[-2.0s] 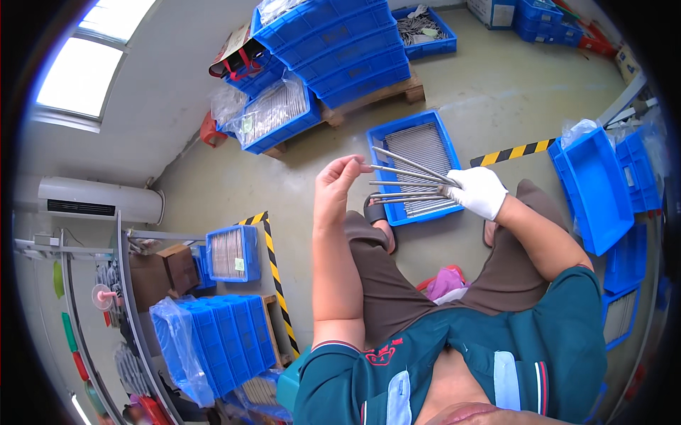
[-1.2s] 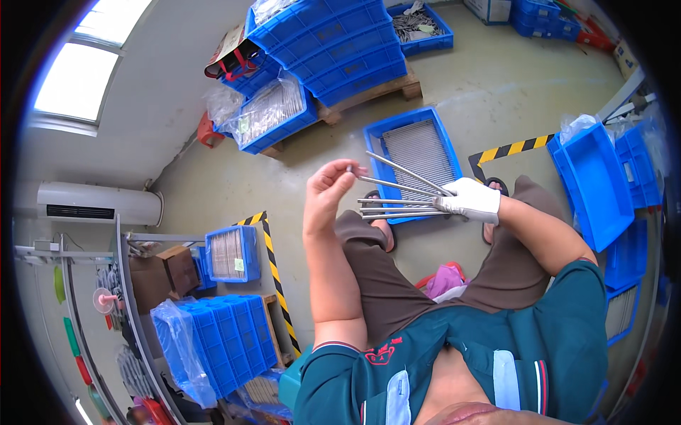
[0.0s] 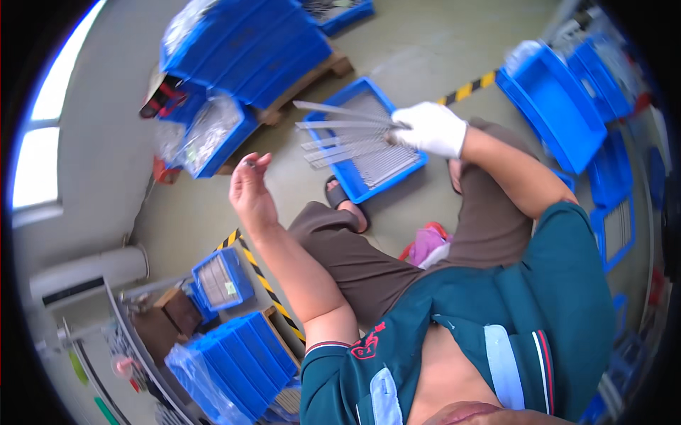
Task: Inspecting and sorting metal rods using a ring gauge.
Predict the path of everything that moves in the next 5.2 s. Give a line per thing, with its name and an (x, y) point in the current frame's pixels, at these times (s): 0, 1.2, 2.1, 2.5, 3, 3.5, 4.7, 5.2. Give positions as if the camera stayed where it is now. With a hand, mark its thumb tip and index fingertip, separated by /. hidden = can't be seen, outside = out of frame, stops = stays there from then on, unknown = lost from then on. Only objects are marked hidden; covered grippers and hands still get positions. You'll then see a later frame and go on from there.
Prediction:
small metal ring gauge: (251, 164) (293, 150) (295, 150) (297, 150) (280, 163) (258, 187) (258, 185) (261, 178)
bunch of metal rods: (351, 133) (502, 201) hidden hidden hidden hidden hidden hidden
bunch of metal rods: hidden hidden hidden hidden hidden hidden (390, 176) (411, 134)
left hand: (249, 166)/(258, 157) (282, 143)/(293, 143) (286, 143)/(297, 143) (284, 146)/(295, 143) (270, 161)/(280, 156) (245, 191)/(263, 177) (250, 189)/(264, 176) (256, 183)/(265, 171)
right hand: (389, 138)/(405, 131) (502, 220)/(506, 221) (515, 220)/(516, 220) (513, 193)/(516, 192) (407, 87)/(405, 84) (376, 189)/(377, 189) (397, 171)/(393, 169) (397, 150)/(399, 150)

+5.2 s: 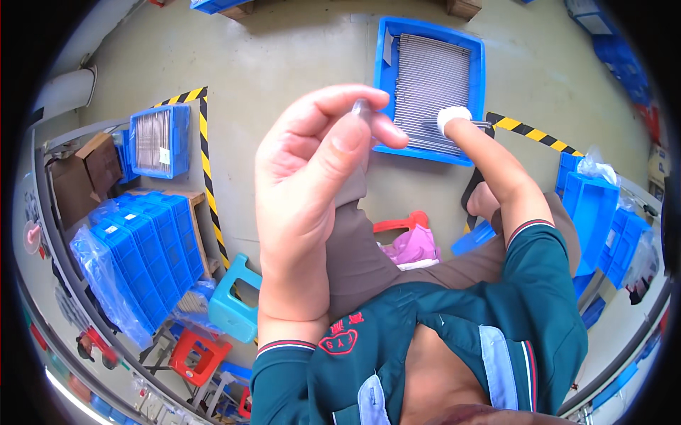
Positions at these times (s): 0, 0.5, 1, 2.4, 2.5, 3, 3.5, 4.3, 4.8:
small metal ring gauge: (362, 110) hidden hidden (440, 93) (440, 90) (433, 89) (429, 95) (436, 102) (419, 87)
bunch of metal rods: (468, 124) (457, 119) (450, 137) (520, 119) (519, 116) (514, 121) (502, 124) (502, 125) (476, 154)
left hand: (354, 121)/(372, 95) (348, 103)/(378, 87) (403, 75)/(421, 73) (439, 88)/(445, 88) (439, 93)/(445, 87) (421, 89)/(424, 84) (435, 104)/(438, 83) (431, 105)/(435, 88) (418, 90)/(430, 80)
right hand: (443, 125)/(443, 125) (473, 122)/(478, 120) (472, 150)/(478, 151) (529, 170)/(537, 168) (526, 169)/(534, 167) (524, 173)/(526, 168) (519, 173)/(528, 172) (517, 177)/(519, 174) (506, 190)/(502, 196)

